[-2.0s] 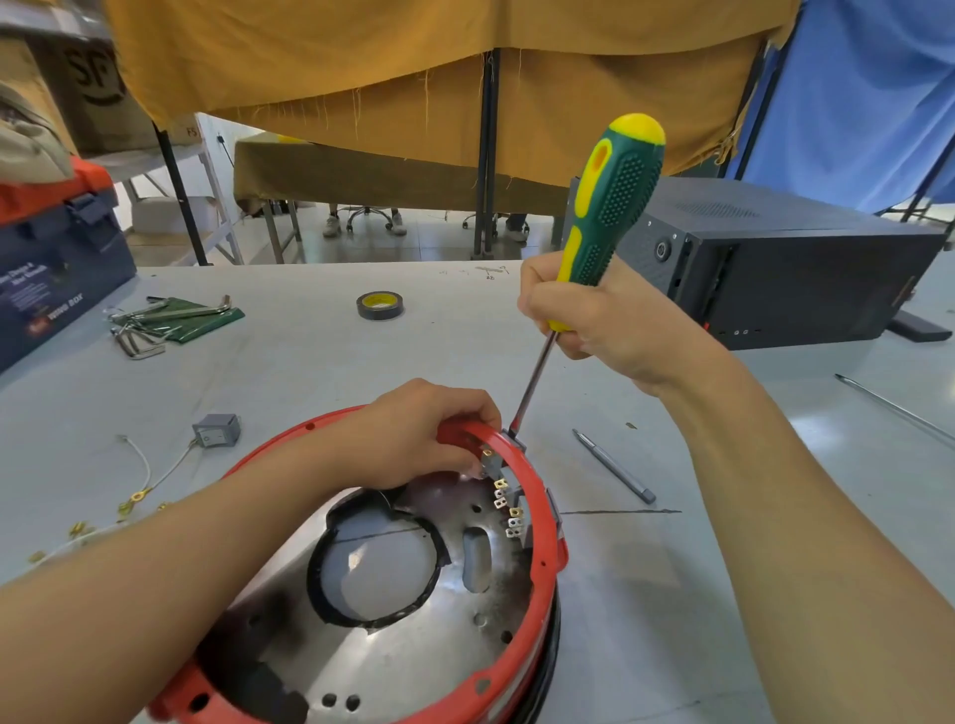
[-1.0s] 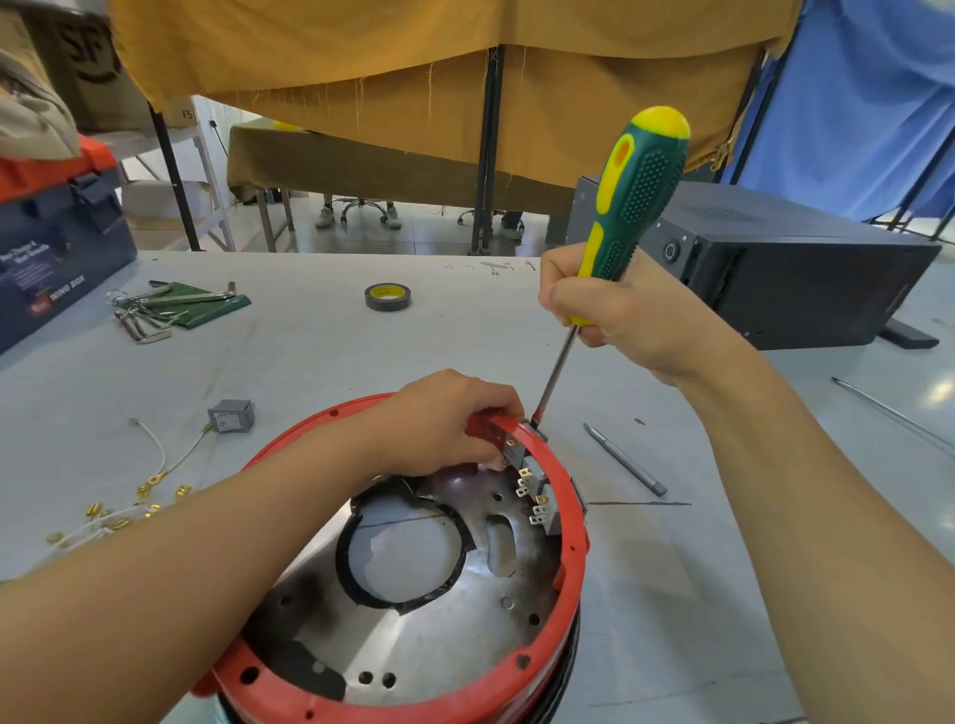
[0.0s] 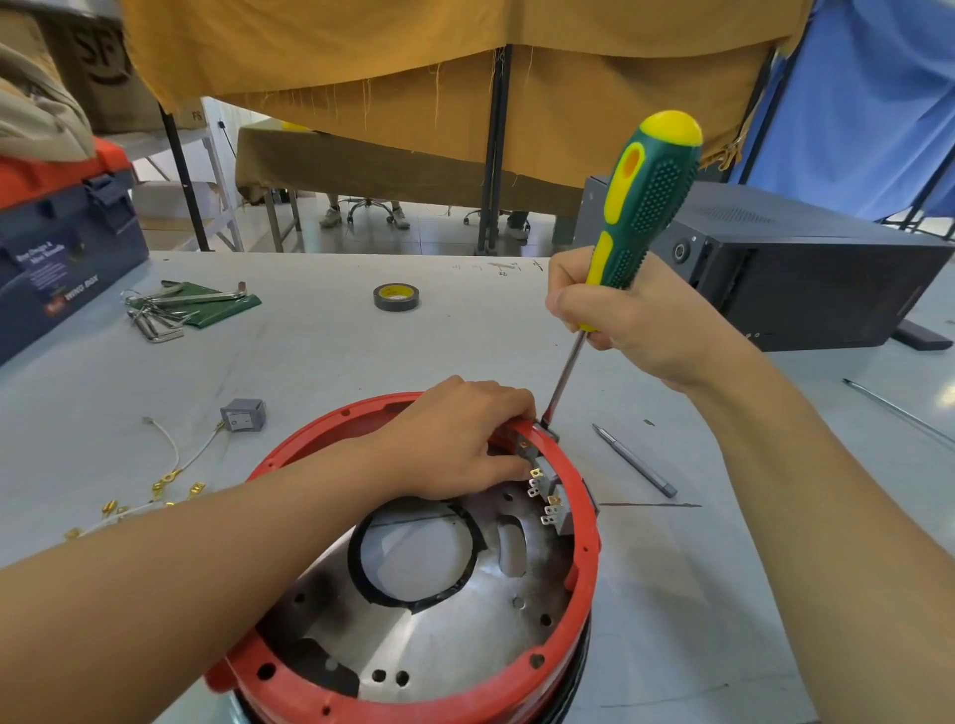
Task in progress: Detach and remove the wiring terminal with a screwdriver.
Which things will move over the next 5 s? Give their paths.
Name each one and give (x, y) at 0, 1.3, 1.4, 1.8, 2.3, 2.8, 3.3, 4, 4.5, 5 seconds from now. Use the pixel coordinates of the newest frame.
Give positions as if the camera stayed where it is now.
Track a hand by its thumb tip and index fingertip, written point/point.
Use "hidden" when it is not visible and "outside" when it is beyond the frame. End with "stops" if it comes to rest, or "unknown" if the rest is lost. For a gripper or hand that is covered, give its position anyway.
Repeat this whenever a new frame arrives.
green and yellow screwdriver: (616, 260) (724, 321) (732, 334) (717, 357) (648, 378) (634, 381) (635, 379) (666, 361) (726, 306) (703, 258)
round red and metal appliance base: (413, 558) (420, 547) (420, 547) (420, 547) (420, 547) (420, 547) (420, 547) (418, 560) (424, 531) (432, 526)
small grey terminal switch: (536, 443) (556, 442) (556, 442) (553, 438) (343, 341) (240, 424) (249, 417) (258, 419) stops
left hand: (540, 461)/(526, 428) (541, 394)/(551, 398) (547, 407)/(550, 404) (563, 443)/(555, 426) (348, 346)/(350, 329) (254, 443)/(265, 420) (229, 428)/(257, 384) (522, 414)/(534, 408) (521, 391)/(525, 401) (542, 424)/(557, 413)
right hand: (549, 299)/(577, 320) (655, 319)/(687, 352) (668, 320)/(695, 360) (658, 330)/(668, 374) (594, 374)/(602, 360) (580, 379)/(586, 363) (583, 376)/(585, 361) (597, 349)/(605, 365) (663, 284)/(659, 339) (634, 268)/(646, 299)

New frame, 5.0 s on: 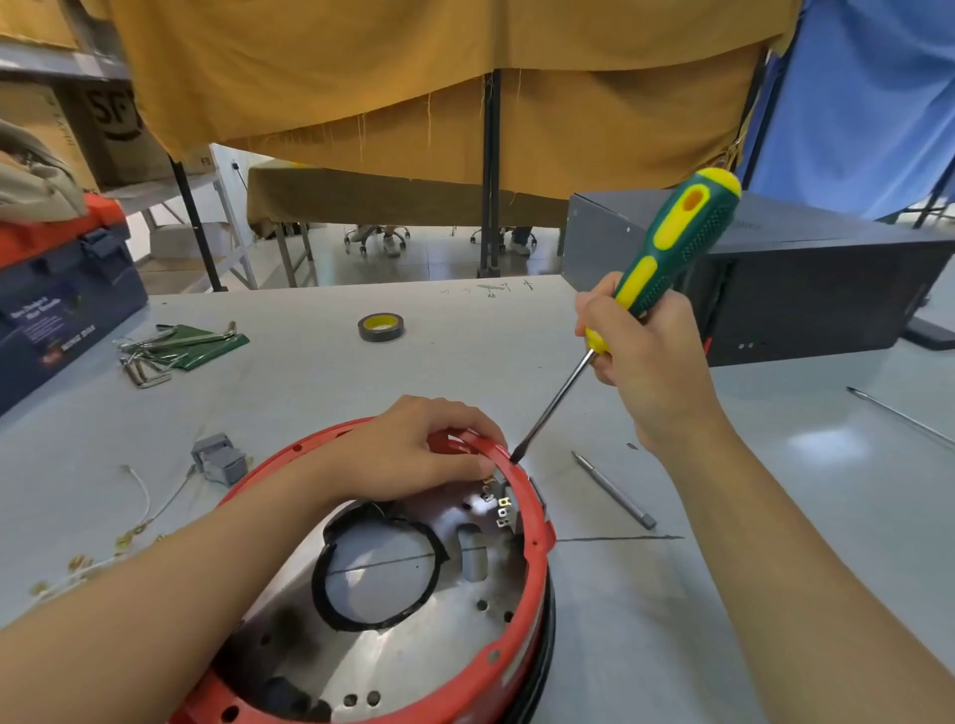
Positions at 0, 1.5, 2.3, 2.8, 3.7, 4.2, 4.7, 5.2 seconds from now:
green and yellow screwdriver: (643, 284) (543, 284) (578, 281) (592, 282) (576, 279) stops
small grey terminal switch: (498, 481) (503, 481) (507, 476) (509, 476) (506, 477) (505, 478) (508, 475) (517, 468)
left hand: (498, 461)/(515, 448) (499, 476)/(518, 444) (496, 448)/(511, 439) (489, 457)/(516, 442) (495, 472)/(514, 442) (498, 494)/(514, 447) (511, 486)/(515, 450) (503, 481)/(502, 455)
right hand: (577, 296)/(588, 329) (496, 302)/(541, 344) (528, 298)/(564, 339) (537, 299)/(563, 341) (521, 299)/(556, 338) stops

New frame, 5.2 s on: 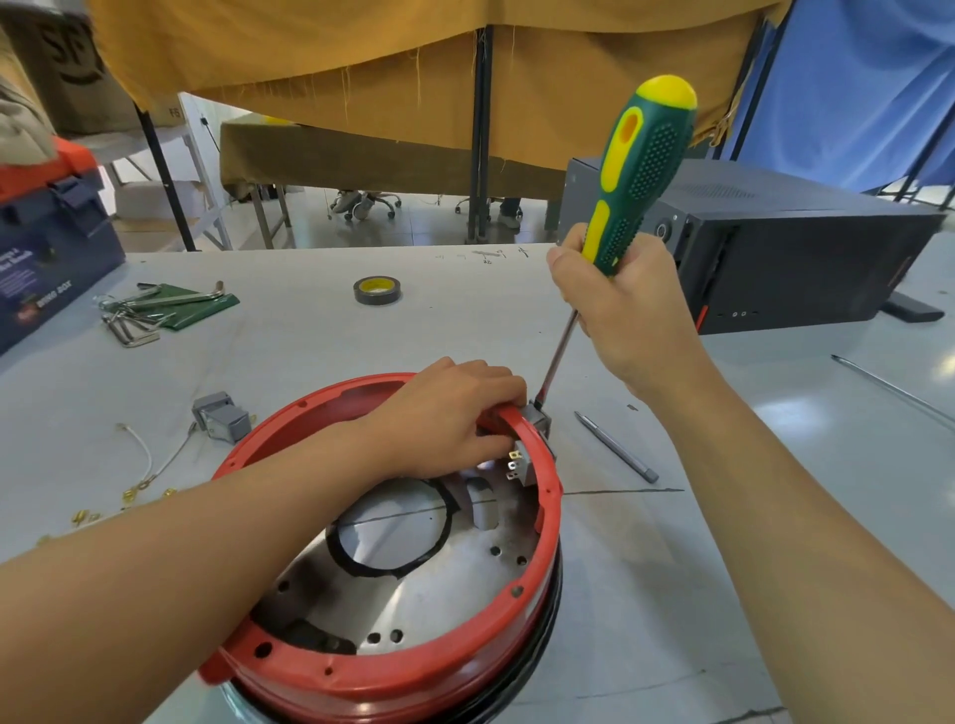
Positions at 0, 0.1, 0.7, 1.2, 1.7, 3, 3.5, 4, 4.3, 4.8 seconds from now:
green and yellow screwdriver: (606, 236) (607, 237) (656, 249) (701, 263) (625, 351) (618, 355) (684, 302) (671, 245) (659, 231) (670, 245)
round red and metal appliance base: (388, 540) (388, 540) (385, 536) (393, 530) (393, 530) (392, 534) (392, 535) (404, 519) stops
small grey terminal switch: (534, 421) (535, 422) (546, 426) (540, 412) (315, 316) hidden (249, 410) stops
small grey terminal switch: (522, 464) (522, 464) (522, 464) (522, 464) (522, 464) (522, 464) (522, 464) (524, 435) stops
left hand: (516, 435)/(514, 412) (516, 434)/(515, 411) (549, 411)/(534, 431) (561, 396)/(535, 400) (332, 330)/(322, 322) (373, 390)/(372, 357) (516, 449)/(510, 395) (515, 424)/(502, 376) stops
right hand: (548, 246)/(574, 294) (551, 248)/(575, 295) (593, 254)/(609, 304) (632, 244)/(645, 296) (570, 333)/(573, 333) (562, 335)/(579, 352) (634, 288)/(615, 313) (615, 237)/(629, 299) (589, 229)/(610, 275) (590, 229)/(615, 301)

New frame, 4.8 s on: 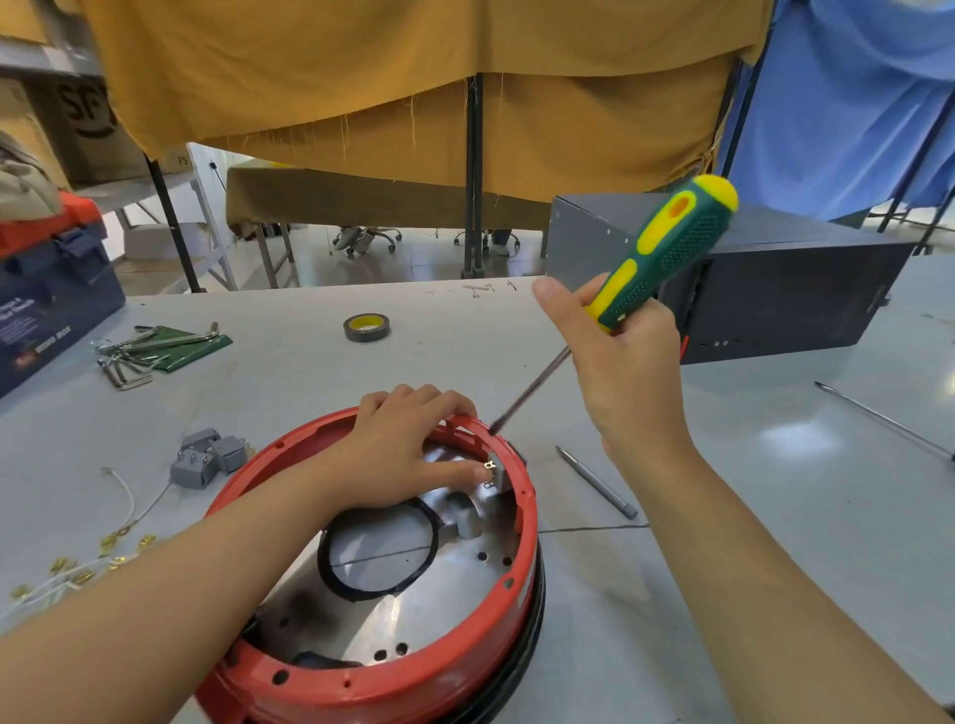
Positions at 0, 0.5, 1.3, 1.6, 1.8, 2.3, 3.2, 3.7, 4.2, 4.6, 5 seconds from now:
green and yellow screwdriver: (624, 290) (621, 288) (609, 288) (607, 288) (599, 289) (550, 295) (530, 294) (520, 290) (482, 282) (453, 273) (458, 278)
round red and metal appliance base: (375, 563) (374, 563) (373, 558) (372, 560) (372, 560) (373, 561) (373, 563) (374, 563) (340, 576) (308, 582) (307, 584)
small grey terminal switch: (497, 473) (499, 474) (500, 473) (500, 472) (501, 471) (503, 469) (504, 467) (506, 466) (468, 464) (437, 460) (438, 461)
left hand: (491, 463)/(483, 415) (502, 450)/(524, 434) (500, 472)/(529, 437) (506, 467)/(524, 434) (507, 465)/(517, 436) (511, 463)/(519, 432) (493, 442)/(513, 428) (496, 444)/(515, 427) (454, 447)/(469, 435) (426, 445)/(437, 432) (427, 442)/(438, 432)
right hand: (546, 277)/(577, 342) (553, 274)/(575, 337) (542, 275)/(575, 339) (538, 275)/(575, 342) (534, 274)/(573, 343) (494, 292)/(535, 353) (492, 304)/(527, 347) (483, 302)/(526, 342) (447, 297)/(488, 339) (414, 290)/(445, 334) (418, 296)/(446, 335)

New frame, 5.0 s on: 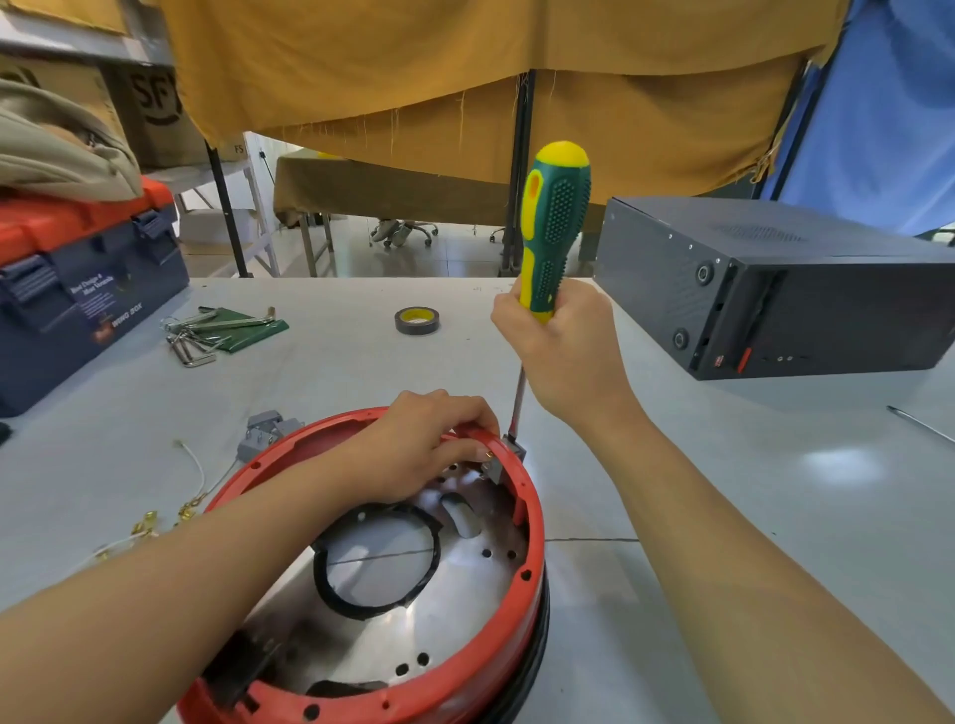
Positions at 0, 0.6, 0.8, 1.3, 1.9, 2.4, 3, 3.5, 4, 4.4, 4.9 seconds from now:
green and yellow screwdriver: (540, 278) (536, 290) (521, 299) (548, 296) (546, 295) (548, 296) (546, 311) (577, 310) (628, 304) (617, 358) (587, 430)
small grey terminal switch: (501, 460) (502, 460) (502, 460) (503, 457) (505, 455) (506, 453) (516, 450) (521, 454) (528, 452) (380, 357) (207, 439)
left hand: (489, 439)/(499, 430) (491, 440)/(499, 431) (489, 440)/(497, 431) (480, 460)/(503, 429) (512, 475)/(501, 439) (514, 475)/(500, 444) (511, 464)/(494, 447) (527, 458)/(507, 459) (547, 431)/(507, 443) (396, 362)/(386, 344) (212, 453)/(228, 414)
right hand: (497, 293)/(524, 335) (496, 296)/(520, 344) (481, 302)/(508, 350) (503, 303)/(529, 345) (504, 300)/(527, 340) (507, 302)/(529, 348) (504, 312)/(534, 359) (525, 307)/(547, 355) (563, 293)/(587, 354) (554, 344)/(576, 355) (538, 415)/(568, 428)

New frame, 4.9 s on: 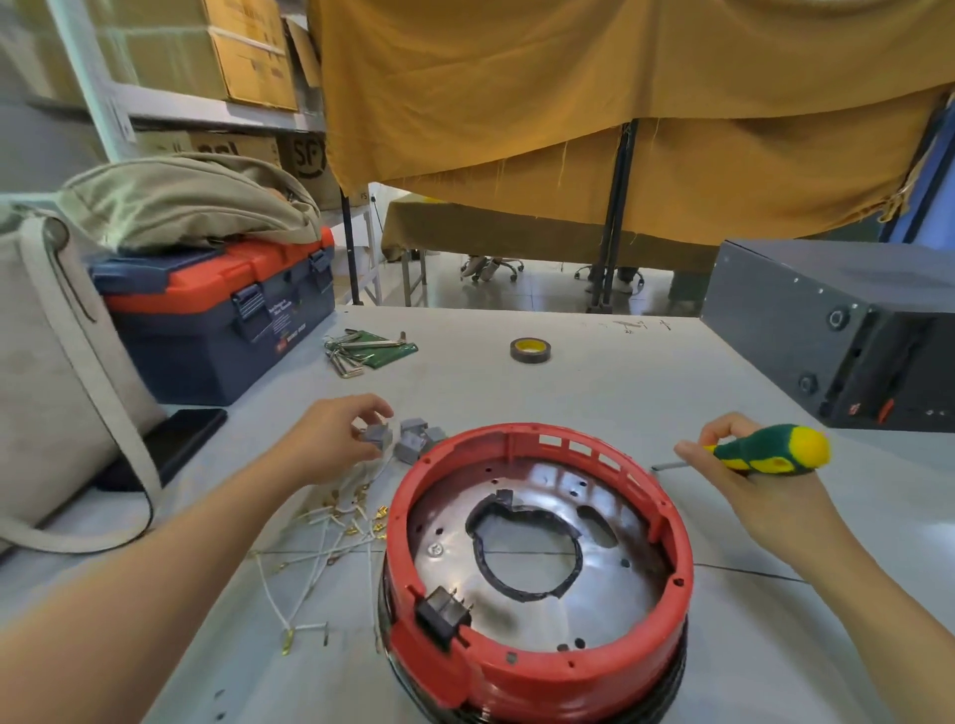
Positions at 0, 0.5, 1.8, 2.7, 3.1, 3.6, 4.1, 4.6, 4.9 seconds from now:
green and yellow screwdriver: (737, 454) (713, 487) (733, 526) (770, 587) (770, 587) (770, 587) (770, 587) hidden hidden
round red and metal appliance base: (534, 564) (534, 564) (554, 567) (563, 576) (573, 566) (594, 560) (589, 605) (570, 591) (569, 589)
left hand: (379, 448)/(392, 417) (388, 450)/(391, 422) (490, 425)/(527, 411) (471, 439)/(473, 421) (461, 485)/(442, 458) (514, 493)/(477, 428) (489, 486)/(510, 429) (541, 460)/(542, 428) (540, 454)/(548, 441)
right hand: (674, 441)/(704, 456) (686, 496)/(670, 478) (691, 504)/(707, 477) (639, 468)/(629, 429) (664, 467)/(630, 448) (682, 463)/(699, 449) (626, 462)/(640, 467) (547, 466)/(558, 434) (544, 468)/(550, 443)

